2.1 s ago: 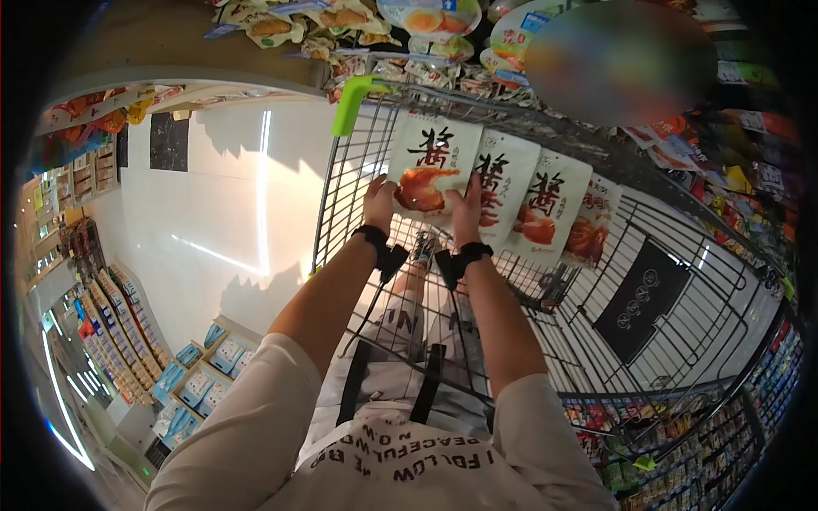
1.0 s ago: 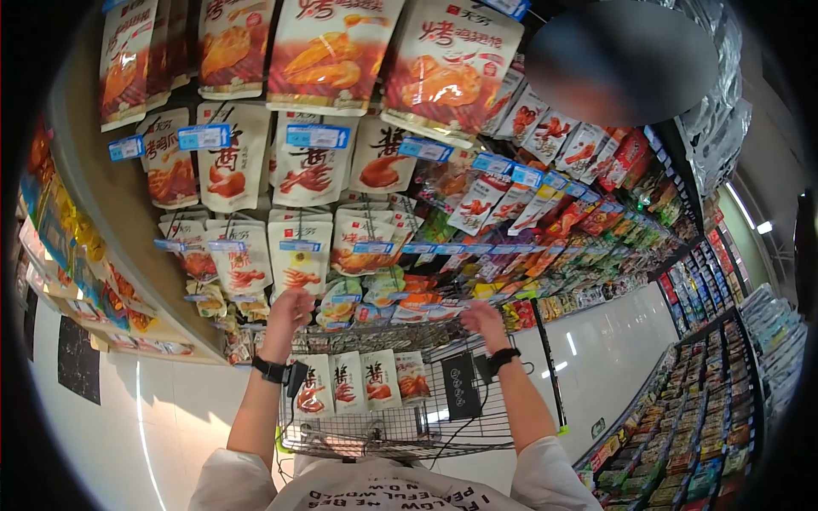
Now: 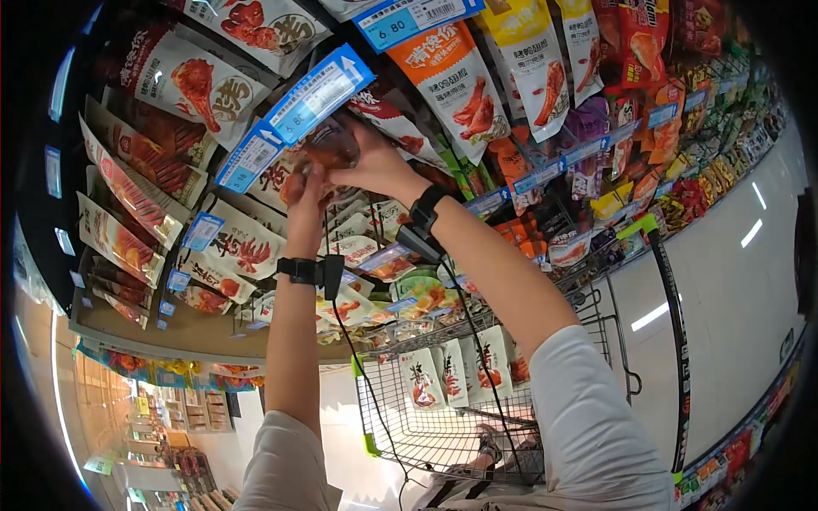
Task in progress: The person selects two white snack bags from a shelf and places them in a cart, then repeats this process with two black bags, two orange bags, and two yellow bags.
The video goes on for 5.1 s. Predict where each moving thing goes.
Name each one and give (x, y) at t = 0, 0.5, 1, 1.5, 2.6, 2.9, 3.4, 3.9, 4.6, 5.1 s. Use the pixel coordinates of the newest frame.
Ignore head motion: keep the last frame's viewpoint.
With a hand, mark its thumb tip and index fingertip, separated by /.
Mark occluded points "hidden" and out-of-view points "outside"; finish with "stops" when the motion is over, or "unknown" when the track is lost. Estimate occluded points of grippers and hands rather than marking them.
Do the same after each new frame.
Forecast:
clear and cream chicken drumstick pack: (322, 148) (314, 191) (361, 422) (324, 456) (344, 505) (331, 510) outside (344, 506) outside (393, 484)
clear and cream chicken drumstick pack: (332, 143) (309, 198) (348, 443) (327, 499) outside outside outside outside outside outside
left hand: (318, 171)/(317, 161) (275, 210)/(305, 205) (336, 457)/(359, 431) (315, 497)/(317, 474) outside outside outside outside outside outside/(369, 496)
right hand: (334, 174)/(347, 116) (288, 225)/(317, 185) (346, 459)/(357, 441) outside/(335, 503) outside outside outside outside outside outside

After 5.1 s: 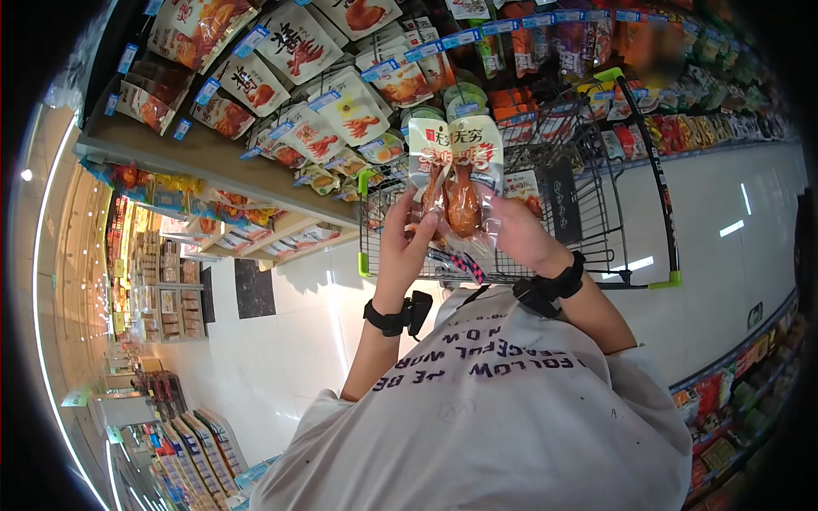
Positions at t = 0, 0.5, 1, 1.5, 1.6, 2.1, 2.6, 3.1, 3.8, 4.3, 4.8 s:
clear and cream chicken drumstick pack: (429, 188) (421, 198) (421, 197) (417, 193) (414, 193) (412, 200) (365, 239) (347, 273) (281, 274) (342, 216) (394, 210)
clear and cream chicken drumstick pack: (468, 192) (459, 198) (461, 196) (480, 185) (486, 182) (485, 189) (437, 220) (399, 255) (349, 257) (381, 217) (441, 213)
left hand: (431, 218)/(409, 187) (401, 218)/(432, 197) (451, 246)/(439, 195) (445, 233)/(428, 193) (438, 233)/(424, 193) (431, 242)/(420, 201) (365, 250)/(372, 235) (335, 271)/(344, 252) (257, 270)/(272, 257) (301, 222)/(321, 210) (359, 210)/(369, 201)
right hand: (486, 200)/(454, 180) (480, 226)/(460, 175) (474, 221)/(463, 168) (496, 199)/(485, 157) (501, 187)/(491, 151) (498, 187)/(484, 148) (441, 223)/(448, 174) (402, 244)/(387, 242) (325, 255)/(311, 247) (337, 227)/(348, 213) (402, 219)/(414, 198)

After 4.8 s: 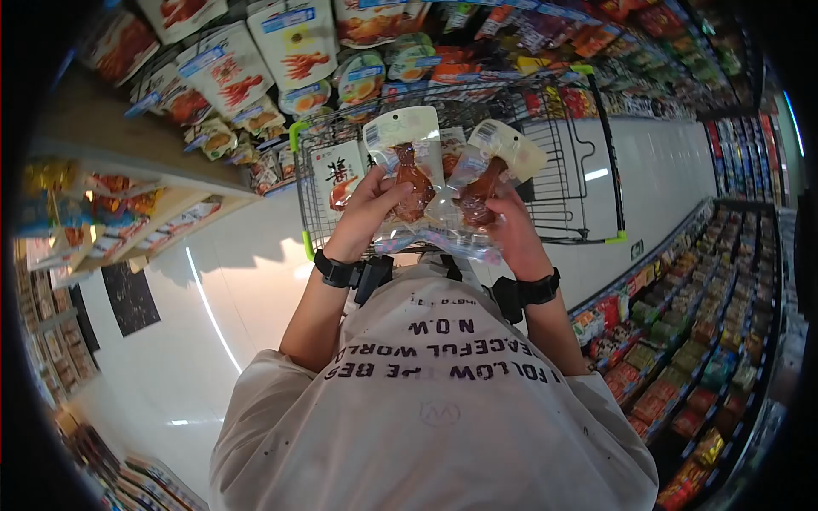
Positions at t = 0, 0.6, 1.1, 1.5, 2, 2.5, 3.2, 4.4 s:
clear and cream chicken drumstick pack: (408, 179) (507, 198) (469, 199) (459, 201) stops
clear and cream chicken drumstick pack: (486, 188) (527, 210) (478, 196) (464, 197) stops
left hand: (409, 185)/(406, 171) (509, 191)/(513, 192) (479, 189)/(473, 198) (472, 194)/(466, 199) (467, 205)/(450, 204) (462, 153)/(463, 153) outside outside
right hand: (491, 202)/(484, 174) (543, 211)/(539, 198) (484, 194)/(476, 187) (463, 207)/(460, 203) (470, 209)/(468, 206) (472, 194)/(460, 191) outside outside

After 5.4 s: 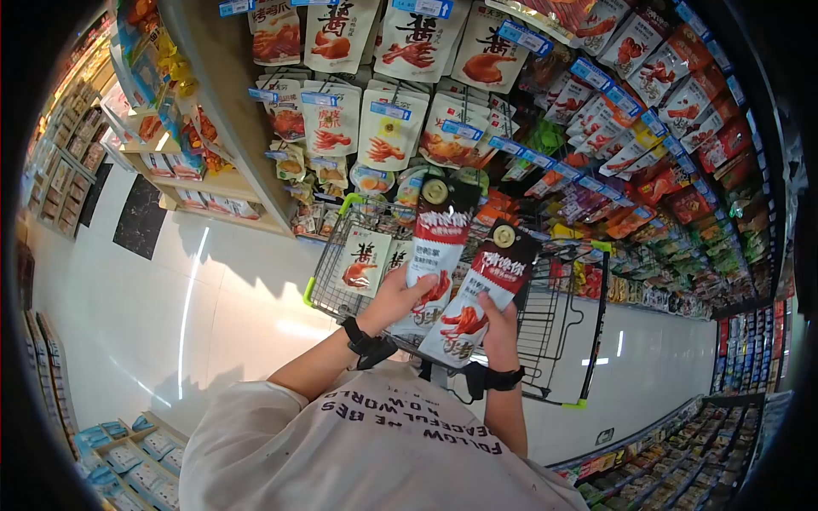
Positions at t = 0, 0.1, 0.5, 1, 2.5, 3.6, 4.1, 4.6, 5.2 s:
black, red and white snack bag: (435, 255) (421, 252) (410, 242) (431, 251) (463, 267) (562, 309) (584, 320) (562, 315) (582, 320)
black, red and white snack bag: (482, 294) (482, 292) (467, 286) (492, 285) (506, 297) (605, 331) (615, 362) (607, 342) (626, 340)
left hand: (433, 279)/(436, 267) (420, 277)/(421, 262) (405, 279)/(409, 260) (410, 261)/(420, 246) (452, 303)/(440, 270) (579, 350)/(571, 324) (595, 358)/(589, 332) (584, 337)/(573, 316) (604, 357)/(598, 332)
right hand: (483, 295)/(483, 281) (482, 295)/(480, 283) (470, 292)/(474, 270) (510, 286)/(508, 265) (534, 298)/(504, 285) (611, 344)/(606, 326) (632, 365)/(615, 327) (624, 336)/(601, 322) (626, 352)/(610, 333)

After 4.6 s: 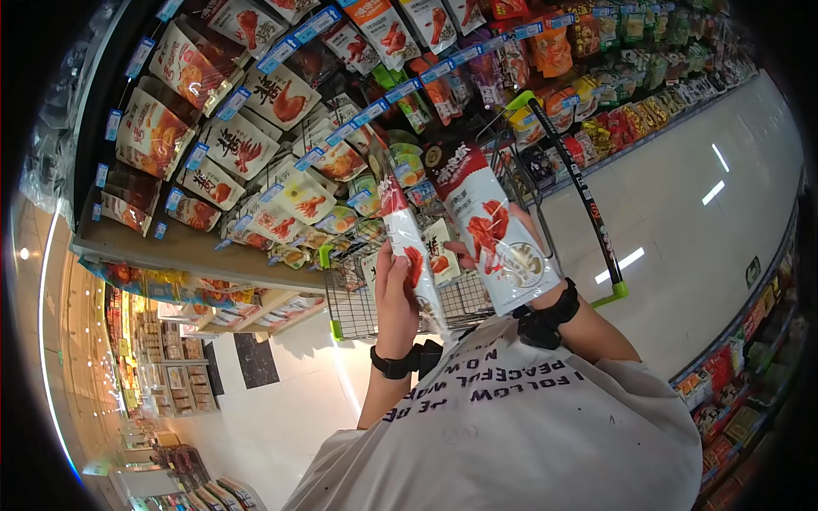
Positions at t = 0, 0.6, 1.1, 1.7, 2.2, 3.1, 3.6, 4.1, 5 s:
black, red and white snack bag: (406, 240) (396, 238) (393, 246) (435, 248) (411, 244) (368, 297) (328, 285) (308, 304) (315, 271)
black, red and white snack bag: (492, 224) (495, 207) (523, 220) (491, 237) (486, 254) (468, 253) (391, 249) (336, 283) (340, 280)
left hand: (399, 257)/(399, 238) (387, 275)/(425, 235) (396, 307)/(430, 257) (439, 297)/(405, 244) (418, 293)/(376, 254) (391, 314)/(384, 296) (328, 307)/(327, 289) (302, 317)/(307, 307) (321, 294)/(312, 277)
right hand: (512, 198)/(463, 209) (498, 224)/(461, 218) (510, 280)/(471, 237) (483, 278)/(489, 220) (486, 273)/(506, 223) (454, 281)/(450, 260) (385, 289)/(377, 272) (336, 295)/(337, 274) (325, 290)/(352, 249)

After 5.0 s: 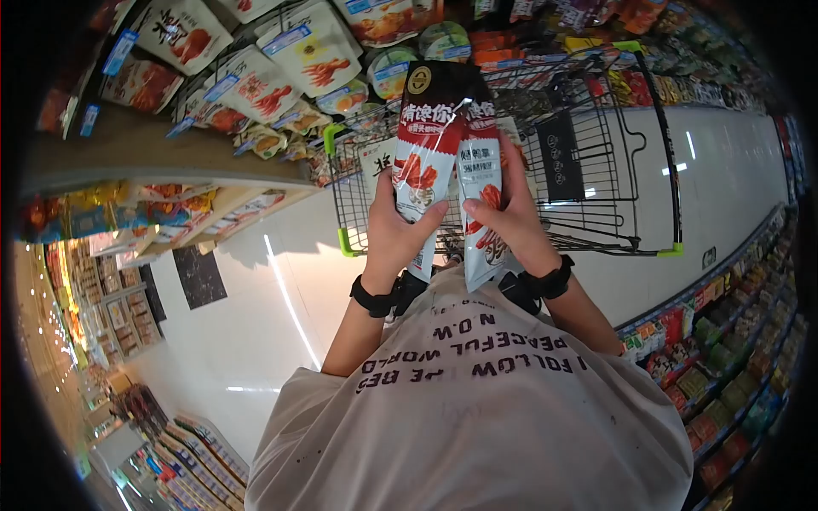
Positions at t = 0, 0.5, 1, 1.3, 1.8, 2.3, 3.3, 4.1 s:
black, red and white snack bag: (426, 164) (409, 144) (369, 172) (364, 170) (386, 164) (407, 157) (502, 181) (504, 177)
black, red and white snack bag: (484, 185) (523, 162) (528, 170) (511, 166) (487, 171) (473, 163) (504, 178) (507, 180)
left hand: (443, 204)/(409, 171) (437, 190)/(401, 164) (335, 170)/(401, 142) (330, 170)/(384, 140) (360, 167)/(406, 149) (388, 163)/(413, 149) (503, 185)/(489, 180) (494, 185)/(484, 189)
right hand: (469, 201)/(494, 139) (503, 200)/(553, 135) (549, 161)/(507, 179) (524, 163)/(470, 161) (473, 165)/(468, 155) (448, 167)/(456, 133) (507, 194)/(508, 181) (516, 190)/(526, 197)

